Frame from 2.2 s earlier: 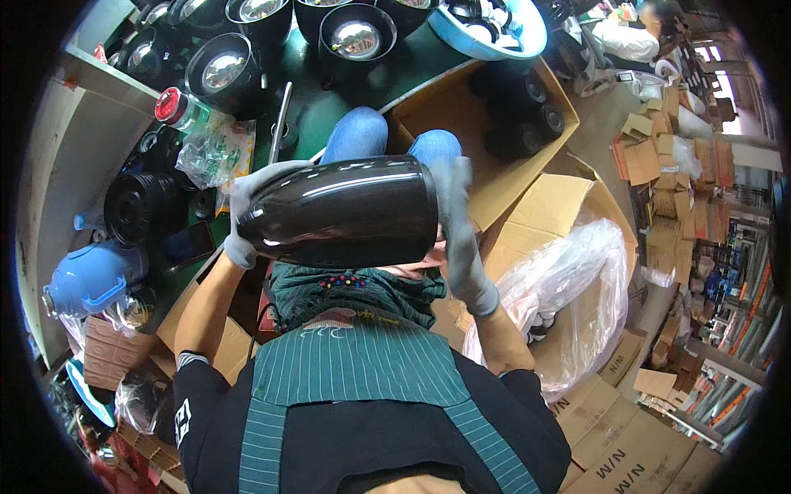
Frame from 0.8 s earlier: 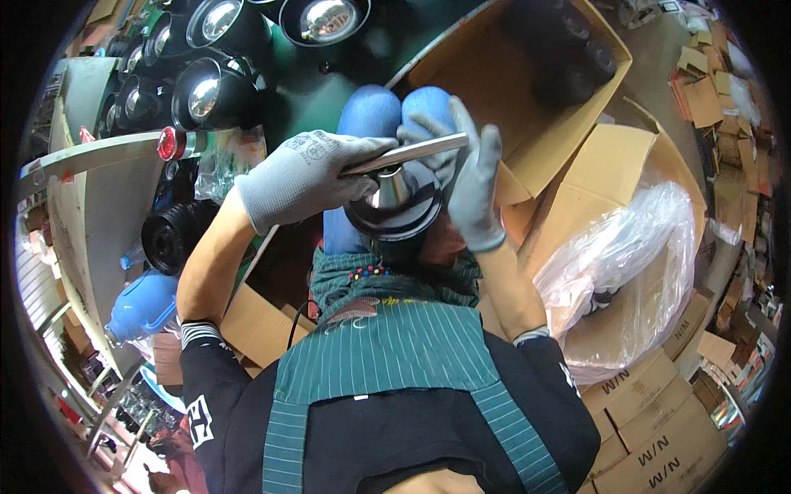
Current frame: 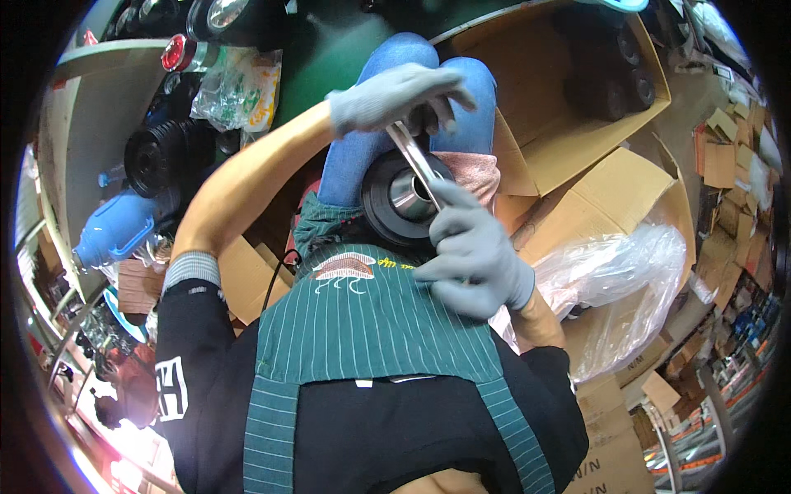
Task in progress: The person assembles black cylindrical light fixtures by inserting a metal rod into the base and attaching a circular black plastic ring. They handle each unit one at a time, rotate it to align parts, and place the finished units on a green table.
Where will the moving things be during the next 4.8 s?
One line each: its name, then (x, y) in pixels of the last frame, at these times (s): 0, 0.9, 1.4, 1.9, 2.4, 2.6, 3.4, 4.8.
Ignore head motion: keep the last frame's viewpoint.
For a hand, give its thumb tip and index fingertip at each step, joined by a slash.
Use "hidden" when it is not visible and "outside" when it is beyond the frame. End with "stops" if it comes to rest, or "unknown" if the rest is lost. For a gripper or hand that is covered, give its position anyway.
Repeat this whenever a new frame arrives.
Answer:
glossy black thermos jug: (405, 210) (405, 210) (404, 211) (408, 209) (408, 209) (408, 209) (408, 209) (454, 110)
metal T-handle socket wrench: (417, 170) (416, 200) (322, 76) (349, 68) (424, 149) (404, 144) (426, 188) (290, 64)
left hand: (454, 89)/(470, 101) (372, 211)/(401, 144) (291, 128)/(291, 92) (286, 116)/(306, 82) (399, 169)/(363, 161) (409, 184)/(366, 179) (414, 190)/(387, 191) (337, 191)/(322, 147)
right hand: (437, 283)/(435, 280) (543, 129)/(493, 76) (405, 233)/(461, 153) (473, 211)/(498, 141) (486, 107)/(452, 91) (435, 85)/(397, 77) (506, 146)/(494, 185) (571, 171)/(549, 110)

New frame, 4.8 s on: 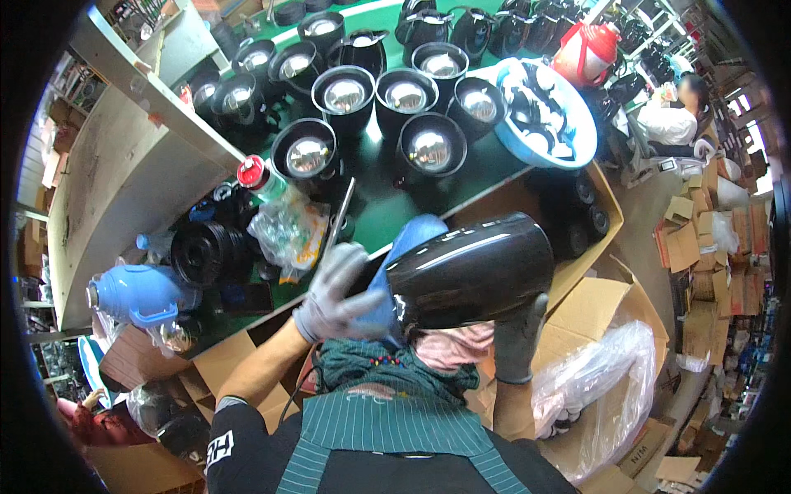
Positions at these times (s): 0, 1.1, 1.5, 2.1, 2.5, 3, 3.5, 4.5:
glossy black thermos jug: (470, 272) hidden hidden hidden hidden hidden (380, 48) (380, 48)
stack of black plastic base caps: (570, 238) (570, 238) (570, 238) (563, 251) (549, 244) (549, 239) (495, 161) (502, 159)
glossy black thermos jug: hidden hidden hidden hidden hidden hidden (360, 25) (339, 27)
left hand: (378, 326)/(379, 291) (351, 13)/(351, 4) (545, 265)/(546, 248) (566, 249)/(562, 231) (551, 244)/(545, 225) (555, 277)/(557, 220) (498, 153)/(475, 147) (331, 38)/(330, 29)
right hand: (543, 300)/(526, 265) (535, 287)/(517, 283) (533, 264)/(520, 263) (555, 268)/(547, 264) (553, 260)/(546, 256) (499, 241)/(485, 236) (523, 176)/(498, 157) (503, 274)/(517, 260)

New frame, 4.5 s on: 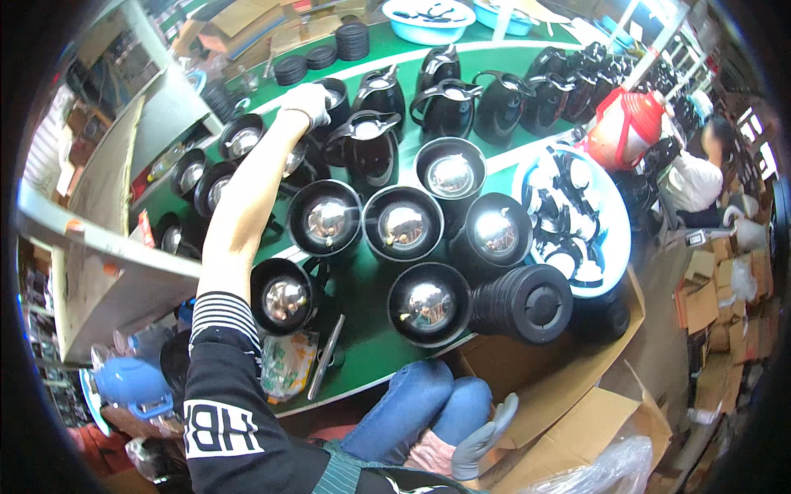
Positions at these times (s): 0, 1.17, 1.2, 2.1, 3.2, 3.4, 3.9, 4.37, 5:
glossy black thermos jug: (329, 104) (395, 489) (401, 486) (356, 396) (396, 451) (396, 449) (396, 452) (406, 457) (380, 445)
round black plastic base cap: hidden hidden hidden (542, 295) (474, 472) outside outside outside outside
left hand: (321, 117)/(321, 103) (291, 462)/(294, 452) (303, 457)/(309, 440) (355, 413)/(361, 376) (363, 434)/(369, 415) (362, 430)/(369, 418) (367, 455)/(384, 446) (373, 456)/(391, 443) (324, 422)/(331, 397)
right hand: (497, 423)/(518, 397) outside outside (510, 316)/(550, 271) outside/(493, 445) outside/(483, 459) outside/(469, 486) outside/(483, 486) outside/(496, 467)

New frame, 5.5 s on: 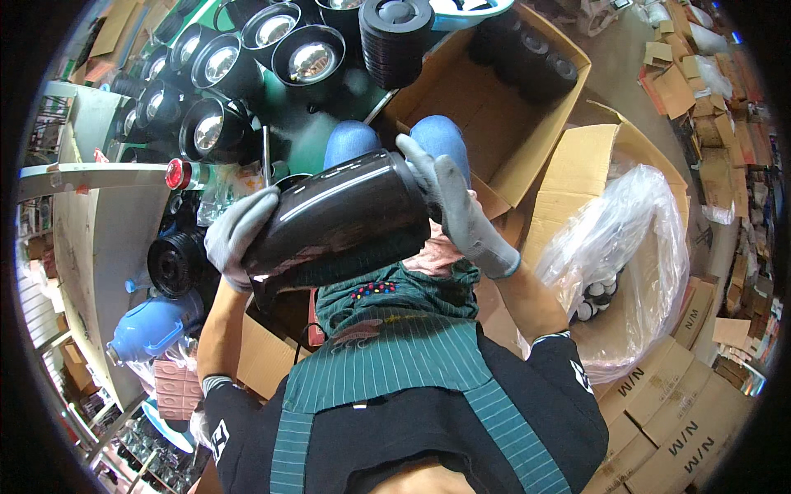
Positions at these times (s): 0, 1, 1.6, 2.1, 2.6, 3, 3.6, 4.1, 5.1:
glossy black thermos jug: (336, 222) (316, 262) (351, 226) (324, 217) (337, 222) (346, 230) (367, 205) (356, 211) (350, 257)
round black plastic base cap: (420, 191) (387, 269) (406, 235) (420, 211) (421, 218) (421, 227) (436, 180) (437, 177) (397, 264)
left hand: (278, 225)/(271, 195) (349, 276)/(367, 259) (280, 215)/(280, 179) (273, 224)/(285, 205) (294, 224)/(312, 209) (320, 230)/(340, 217) (306, 213)/(315, 196) (326, 216)/(318, 182) (363, 289)/(383, 251)
right hand: (435, 159)/(404, 145) (394, 342)/(337, 260) (418, 197)/(387, 196) (456, 232)/(419, 143) (418, 291)/(403, 178) (419, 304)/(394, 214) (463, 189)/(438, 112) (440, 167)/(424, 135) (416, 328)/(356, 297)

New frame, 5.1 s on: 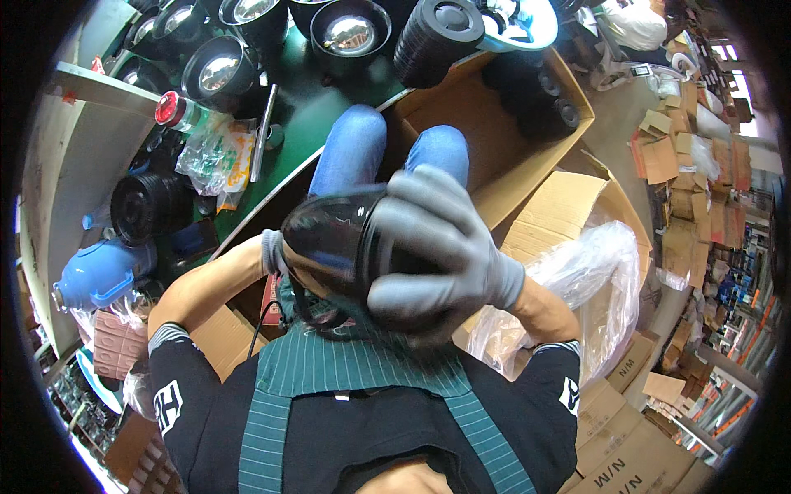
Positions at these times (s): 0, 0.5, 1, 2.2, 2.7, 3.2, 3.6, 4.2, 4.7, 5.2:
glossy black thermos jug: (336, 245) (344, 205) (351, 219) (414, 217) (359, 197) (375, 206) (346, 300) (256, 311) (260, 345) (217, 417)
round black plastic base cap: (408, 266) (443, 198) (442, 203) hidden (470, 232) (468, 237) (391, 333) (300, 350) (325, 371) (305, 316)
left hand: (342, 280)/(370, 246) (298, 193)/(304, 155) (297, 199)/(297, 162) (345, 240)/(367, 163) (285, 203)/(297, 195) (302, 214)/(309, 181) (314, 286)/(317, 256) (260, 322)/(256, 294) (290, 384)/(266, 372) (219, 434)/(212, 434)
right hand: (406, 331)/(372, 293) (445, 176)/(413, 166) (436, 177)/(421, 130) (420, 211)/(453, 174) (462, 259)/(492, 177) (453, 277)/(436, 196) (399, 391)/(324, 407) (322, 365)/(283, 350) (353, 384)/(299, 367) (312, 325)/(264, 298)

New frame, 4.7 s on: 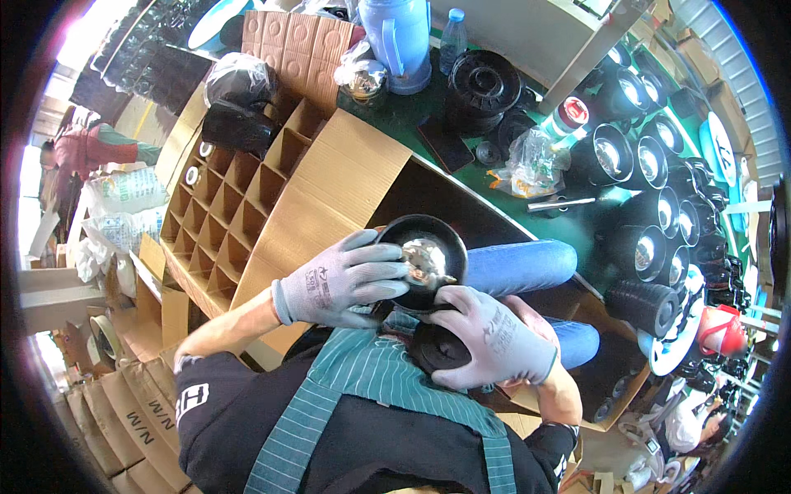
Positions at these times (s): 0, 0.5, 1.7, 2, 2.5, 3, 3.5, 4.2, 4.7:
glossy black thermos jug: (418, 263) (242, 187) hidden hidden hidden hidden hidden hidden hidden
round black plastic base cap: (442, 348) (484, 312) (553, 315) (567, 325) (639, 305) (575, 356) (551, 374) (632, 345) (603, 341)
glossy black thermos jug: hidden hidden (673, 154) (661, 146) (722, 160) (639, 298) (567, 280) (544, 275) (531, 285)
left hand: (370, 300)/(393, 278) (223, 192)/(215, 181) (655, 140)/(660, 131) (652, 147)/(659, 139) (702, 134)/(713, 136) (599, 273)/(614, 285) (527, 248)/(547, 223) (534, 256)/(549, 245) (523, 308)/(544, 304)
right hand: (439, 377)/(433, 321) (487, 324)/(476, 263) (586, 329)/(557, 284) (595, 347)/(569, 298) (607, 322)/(663, 283) (545, 372)/(595, 330) (508, 398)/(578, 339) (599, 360)/(655, 332) (566, 349)/(627, 324)

